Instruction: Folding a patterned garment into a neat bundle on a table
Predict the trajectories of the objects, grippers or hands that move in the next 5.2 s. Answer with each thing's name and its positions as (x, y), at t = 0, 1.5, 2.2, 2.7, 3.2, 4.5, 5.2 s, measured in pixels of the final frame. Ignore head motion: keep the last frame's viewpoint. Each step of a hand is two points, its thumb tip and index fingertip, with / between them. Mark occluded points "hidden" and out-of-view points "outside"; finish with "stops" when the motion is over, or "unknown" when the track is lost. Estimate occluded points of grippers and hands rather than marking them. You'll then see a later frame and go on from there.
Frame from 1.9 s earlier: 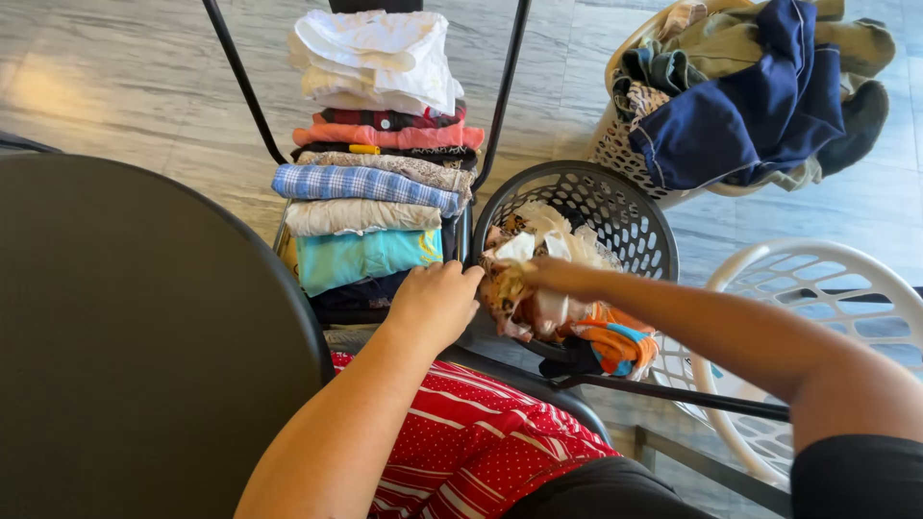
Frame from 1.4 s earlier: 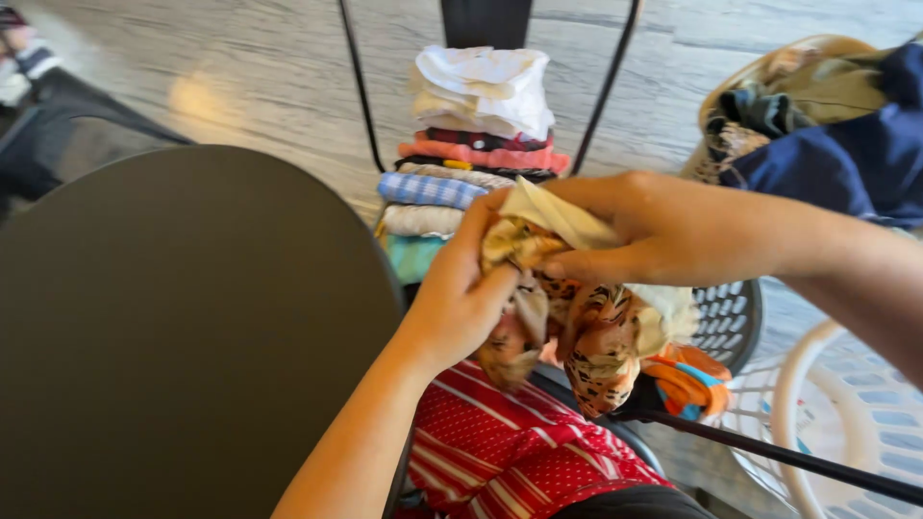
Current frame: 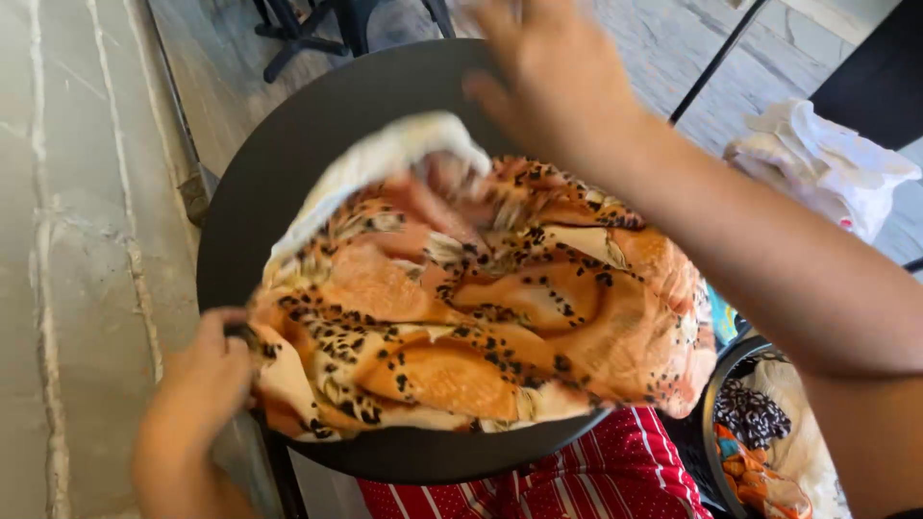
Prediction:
orange leopard and leaf print garment: (483, 303) (445, 266) (451, 262) (441, 268) (426, 253) stops
left hand: (229, 334)/(231, 312) (343, 198)/(292, 162) (352, 172)/(317, 141) (297, 197)/(244, 177) (190, 173)/(130, 154) (311, 183)/(263, 160) (302, 178)/(277, 160)

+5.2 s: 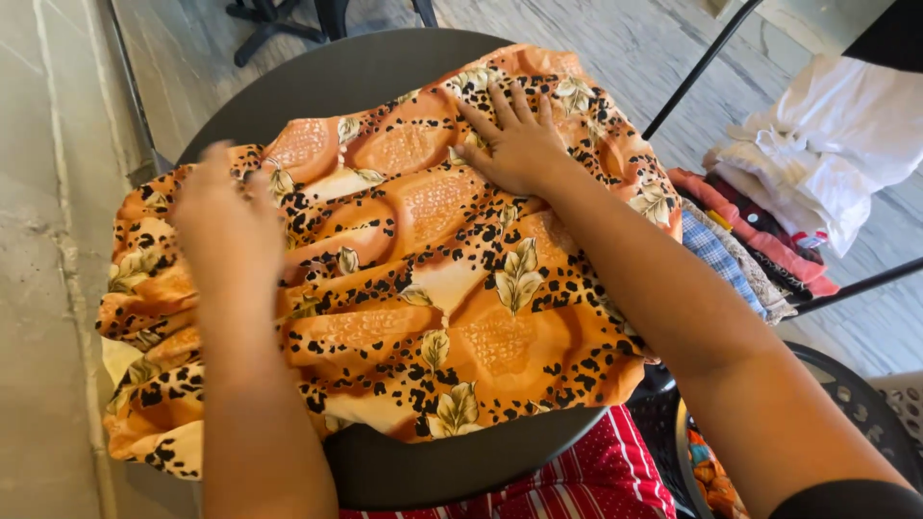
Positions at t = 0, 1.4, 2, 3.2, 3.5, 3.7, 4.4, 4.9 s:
orange leopard and leaf print garment: (404, 259) (418, 271) (414, 253) (424, 248) (429, 248) (427, 256) (422, 252) (413, 264)
left hand: (266, 174)/(236, 153) (302, 174)/(257, 151) (287, 181)/(249, 150) (343, 176)/(307, 151) (354, 175)/(309, 143) (354, 176)/(313, 142) (299, 188)/(225, 183) (292, 178)/(213, 177)
right hand: (451, 143)/(455, 96) (319, 202)/(314, 160) (480, 108)/(492, 69) (460, 127)/(454, 88) (469, 117)/(464, 58) (400, 179)/(379, 133) (463, 139)/(455, 94) (463, 135)/(452, 101)

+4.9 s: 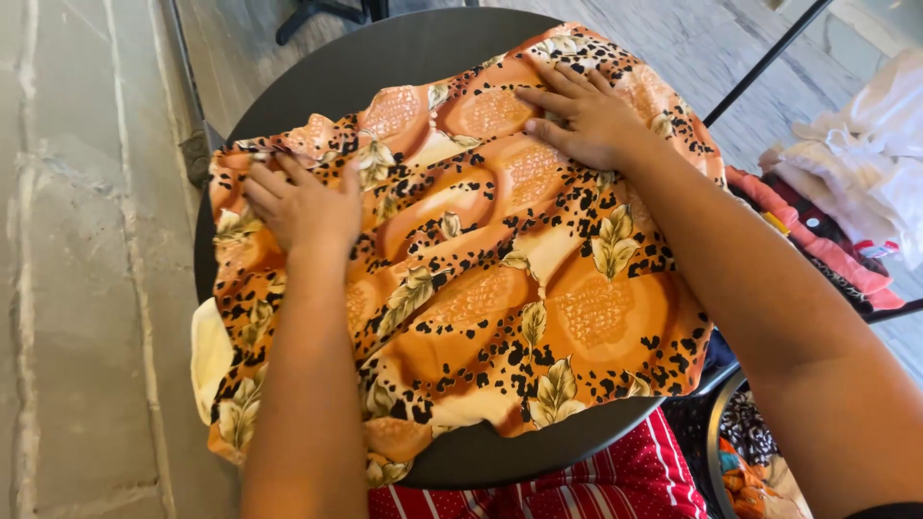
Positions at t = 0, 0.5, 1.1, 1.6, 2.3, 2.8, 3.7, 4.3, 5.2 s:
left hand: (349, 160)/(273, 156) (330, 146)/(282, 124) (353, 157)/(293, 136) (323, 159)/(298, 162) (312, 187)/(301, 180) (278, 153)/(256, 142) (403, 179)/(389, 160) (367, 181)/(276, 146) (300, 151)/(298, 124)
right hand: (525, 124)/(513, 89) (466, 136)/(471, 87) (400, 143)/(399, 109) (447, 100)/(472, 98) (410, 164)/(407, 148) (443, 120)/(429, 131) (403, 24)/(417, 43) (452, 115)/(445, 83) (479, 103)/(471, 66)

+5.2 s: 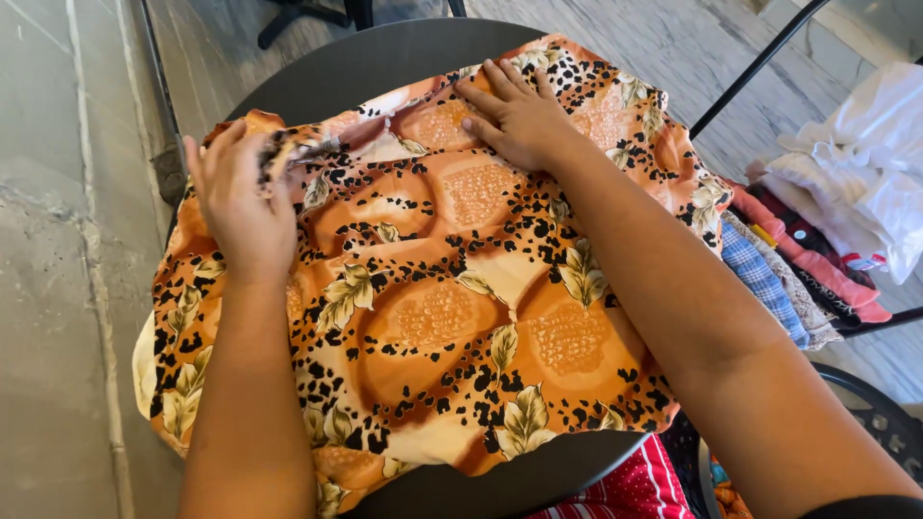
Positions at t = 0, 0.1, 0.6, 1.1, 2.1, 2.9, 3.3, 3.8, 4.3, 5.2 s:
orange leopard and leaf print garment: (440, 259) (443, 261) (442, 269) (440, 266) (444, 279) (447, 283) (446, 283) (437, 281) (417, 257) (430, 256)
left hand: (277, 168)/(273, 141) (248, 181)/(246, 136) (245, 196)/(256, 141) (250, 182)/(251, 142) (254, 194)/(294, 194) (269, 198)/(306, 212) (347, 171)/(340, 169) (420, 211)/(410, 170) (339, 204)/(319, 173) (388, 173)/(342, 145)
right hand: (462, 116)/(454, 78) (479, 102)/(461, 73) (550, 85)/(529, 65) (569, 51)/(562, 34) (697, 134)/(707, 147) (720, 155)/(670, 143) (673, 172)/(638, 120) (520, 168)/(532, 129) (435, 146)/(436, 102) (530, 89)/(530, 66)

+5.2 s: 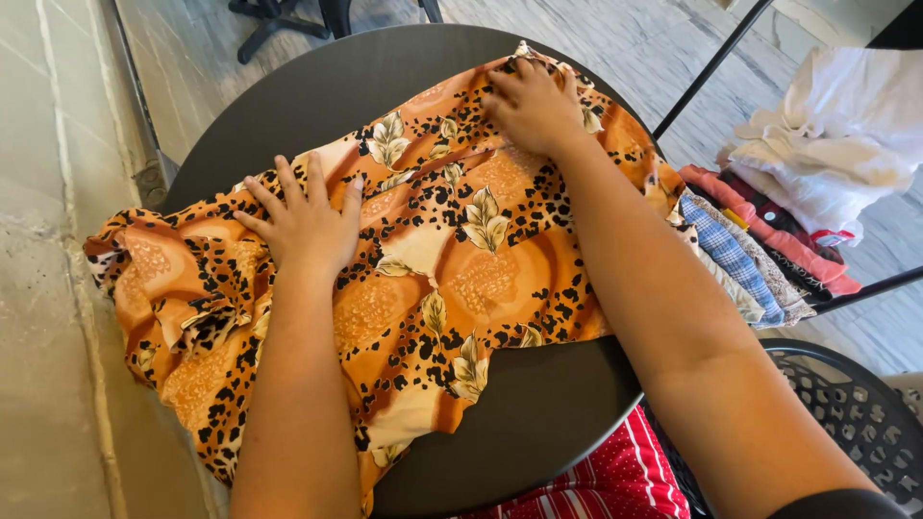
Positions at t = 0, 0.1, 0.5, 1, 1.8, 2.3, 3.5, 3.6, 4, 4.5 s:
left hand: (355, 179)/(309, 153) (354, 182)/(310, 155) (360, 185)/(322, 154) (393, 193)/(352, 155) (400, 198)/(361, 157) (399, 200)/(365, 158) (393, 187)/(353, 137) (382, 179)/(361, 131) (400, 197)/(367, 156) (398, 197)/(368, 155)
right hand: (493, 90)/(493, 68) (539, 61)/(524, 63) (441, 131)/(427, 96) (484, 106)/(498, 68) (582, 69)/(577, 70) (619, 61)/(626, 73) (469, 131)/(466, 91) (473, 128)/(471, 87) (483, 119)/(486, 75) (486, 119)/(491, 72)

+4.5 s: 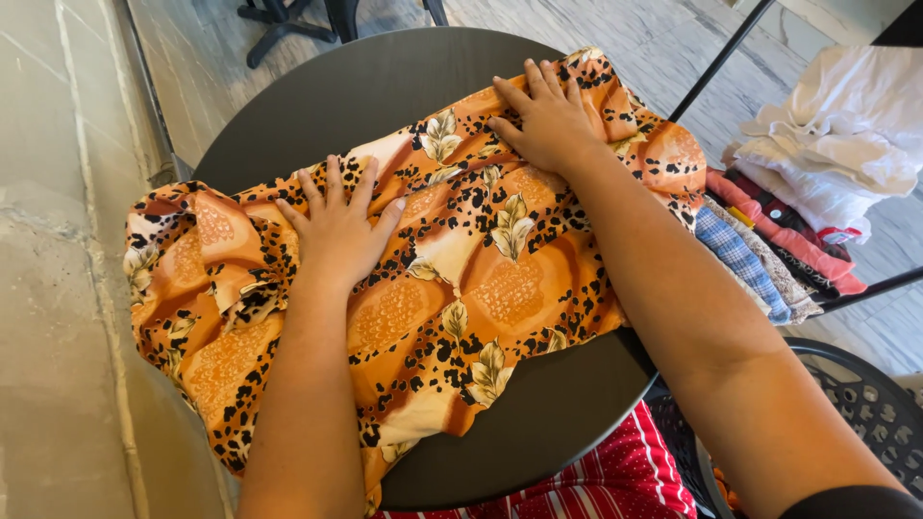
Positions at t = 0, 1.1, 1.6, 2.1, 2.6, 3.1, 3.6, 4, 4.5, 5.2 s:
left hand: (402, 196)/(373, 156) (379, 186)/(323, 159) (253, 171)/(199, 174) (241, 188)/(254, 207) (229, 211)/(189, 195) (225, 230)/(216, 236) (212, 220)/(126, 220) (224, 208)/(176, 242) (151, 254)/(109, 242) (403, 198)/(369, 158)
right hand: (489, 118)/(493, 72) (438, 159)/(435, 110) (454, 144)/(453, 99) (624, 57)/(611, 45) (428, 161)/(404, 135) (540, 75)/(539, 68) (580, 76)/(574, 66) (579, 67)/(570, 71) (535, 97)/(522, 69) (514, 107)/(546, 68)

